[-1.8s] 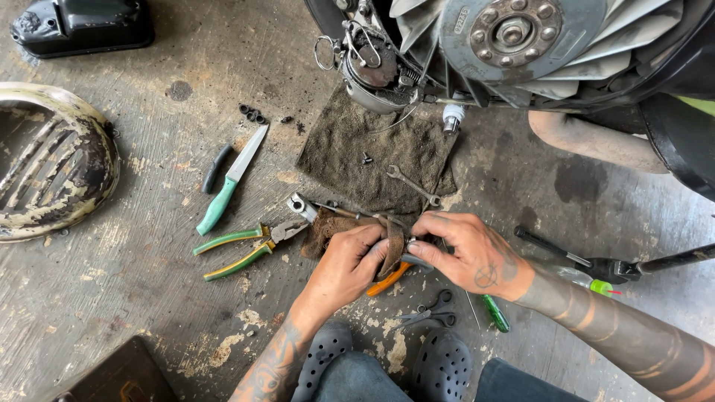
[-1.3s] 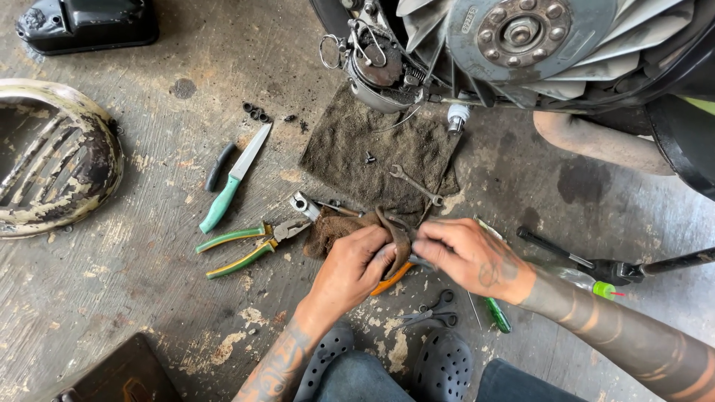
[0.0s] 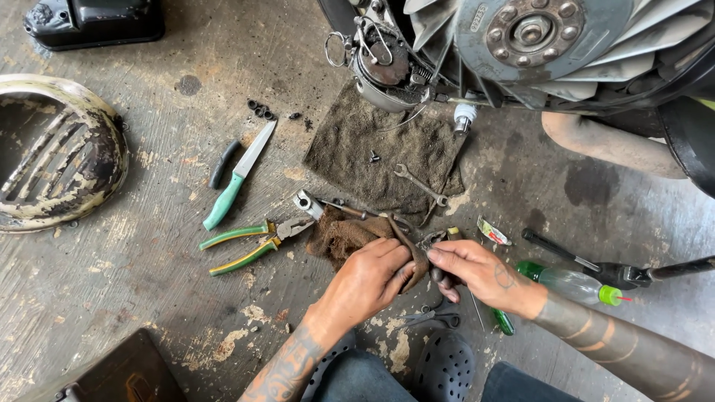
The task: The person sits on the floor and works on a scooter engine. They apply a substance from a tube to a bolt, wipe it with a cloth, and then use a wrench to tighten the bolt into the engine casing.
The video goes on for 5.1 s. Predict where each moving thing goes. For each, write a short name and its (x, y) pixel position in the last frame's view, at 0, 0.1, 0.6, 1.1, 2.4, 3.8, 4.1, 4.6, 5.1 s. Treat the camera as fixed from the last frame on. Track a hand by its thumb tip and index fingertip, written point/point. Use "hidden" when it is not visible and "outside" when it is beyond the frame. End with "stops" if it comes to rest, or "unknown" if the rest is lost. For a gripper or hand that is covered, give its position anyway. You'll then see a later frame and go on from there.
long steel bolt with washer: hidden hidden (421, 259) hidden hidden (449, 283) stops
left hand: (415, 261)/(412, 266) (414, 260)/(411, 271) (402, 262)/(406, 274) (412, 257)/(413, 269) (418, 275)/(411, 276) (426, 281)/(420, 281) (433, 288)/(430, 278) (424, 278)/(417, 281) (424, 278)/(415, 283)
right hand: (437, 250)/(436, 278) (435, 255)/(435, 277) (430, 275)/(431, 262) (436, 260)/(439, 277) (443, 274)/(461, 296) (455, 289)/(452, 291) (457, 275)/(447, 298) (452, 288)/(452, 275) (454, 286)/(455, 279)

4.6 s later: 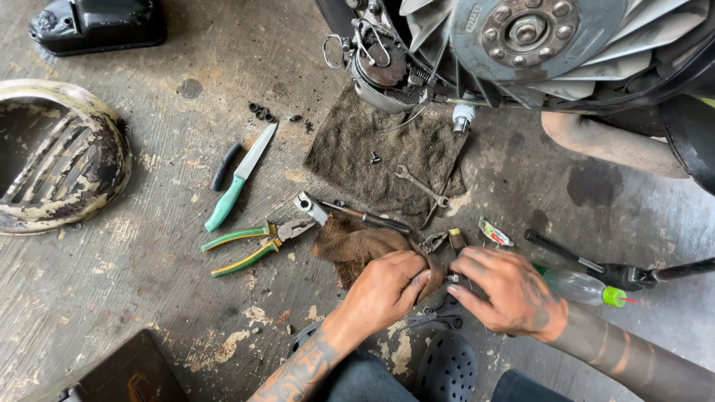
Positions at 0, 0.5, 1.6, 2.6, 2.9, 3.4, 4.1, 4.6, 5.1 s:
right hand: (455, 286)/(455, 273) (457, 284)/(458, 277) (450, 294)/(456, 283) (457, 283)/(466, 312) (447, 291)/(456, 284) (454, 286)/(456, 291) (455, 287)/(463, 285) (457, 288)/(462, 286) (461, 283)/(461, 274)

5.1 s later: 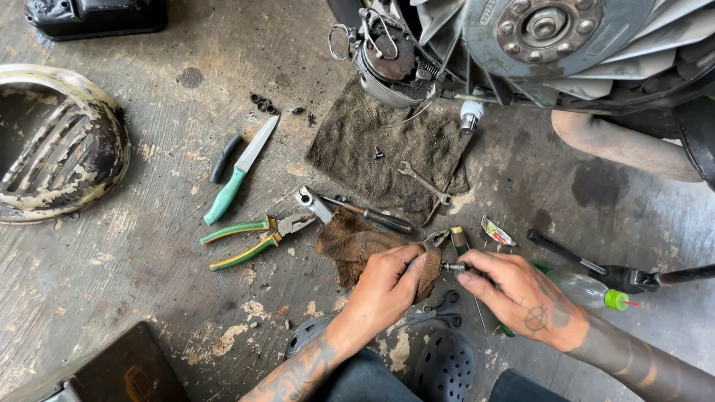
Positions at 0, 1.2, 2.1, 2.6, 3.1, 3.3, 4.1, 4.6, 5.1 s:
brown rag: (369, 246) (376, 243) (380, 243) (372, 243) (364, 234) (357, 234) (381, 244) (388, 249) (383, 258)
long steel bolt with washer: (454, 267) (455, 267) (454, 270) (460, 259) (479, 259) (481, 263) (476, 282) (473, 295) (465, 297)
left hand: (423, 260)/(419, 274) (431, 282)/(438, 262) (429, 289)/(439, 260) (419, 270)/(418, 260) (357, 238)/(362, 228) (350, 235)/(354, 222) (412, 292)/(392, 278) (427, 306)/(423, 277) (437, 298)/(434, 285)
right hand: (462, 279)/(462, 271) (462, 282)/(459, 265) (458, 284)/(453, 270) (471, 278)/(468, 255) (491, 279)/(495, 252) (492, 283)/(495, 254) (493, 308)/(500, 280) (485, 321)/(498, 297) (469, 320)/(480, 299)

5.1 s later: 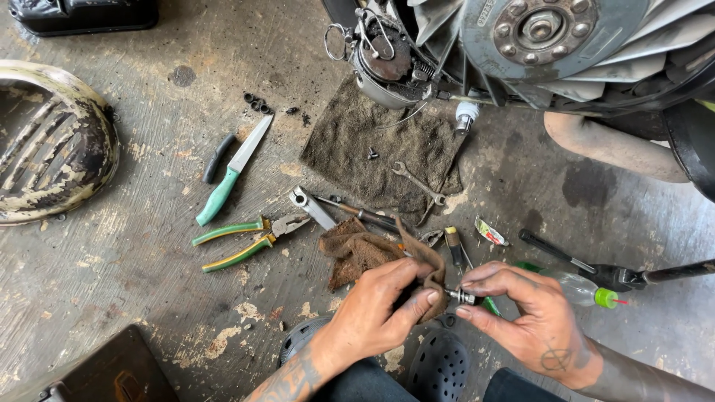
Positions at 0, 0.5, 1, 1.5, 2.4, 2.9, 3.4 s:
brown rag: (378, 257) (367, 258) (365, 259) (352, 256) (341, 277) (323, 288) (219, 232)
long steel bolt with washer: (459, 296) (443, 281) (406, 233) (391, 155) stops
left hand: (432, 297)/(429, 284) (420, 275)/(430, 275) (379, 251)/(385, 259) (357, 244)/(363, 248) (294, 264)/(295, 271) (265, 282)/(267, 286) (181, 225)/(162, 214)
right hand: (463, 319)/(474, 298) (451, 289)/(445, 274) (415, 238)/(411, 225) (388, 176)/(390, 153) (394, 307)/(403, 303) (407, 322)/(411, 310) (417, 296)/(415, 294)

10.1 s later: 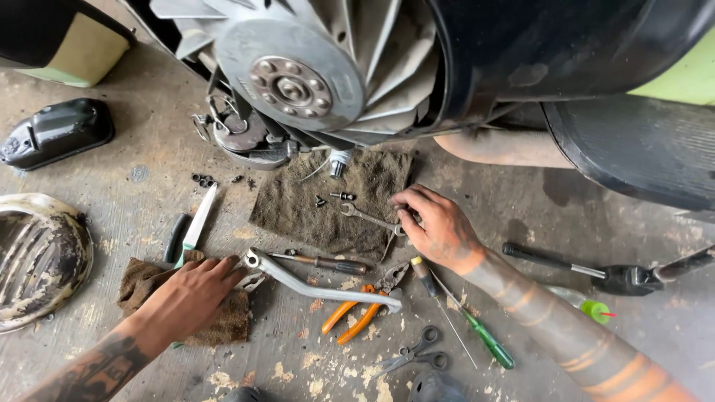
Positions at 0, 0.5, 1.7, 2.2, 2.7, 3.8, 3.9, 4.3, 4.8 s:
left hand: (217, 300)/(240, 264) (210, 301)/(232, 273) (321, 349)/(354, 317) (327, 332)/(364, 305) (305, 333)/(347, 311) (236, 303)/(275, 266) (235, 306)/(277, 269) stops
right hand: (402, 213)/(395, 204) (380, 215)/(363, 179) (365, 258)/(322, 285) (366, 239)/(313, 260) (359, 238)/(300, 263) (384, 221)/(373, 194) (381, 218)/(376, 210) (393, 212)/(373, 180) (381, 186)/(353, 144)

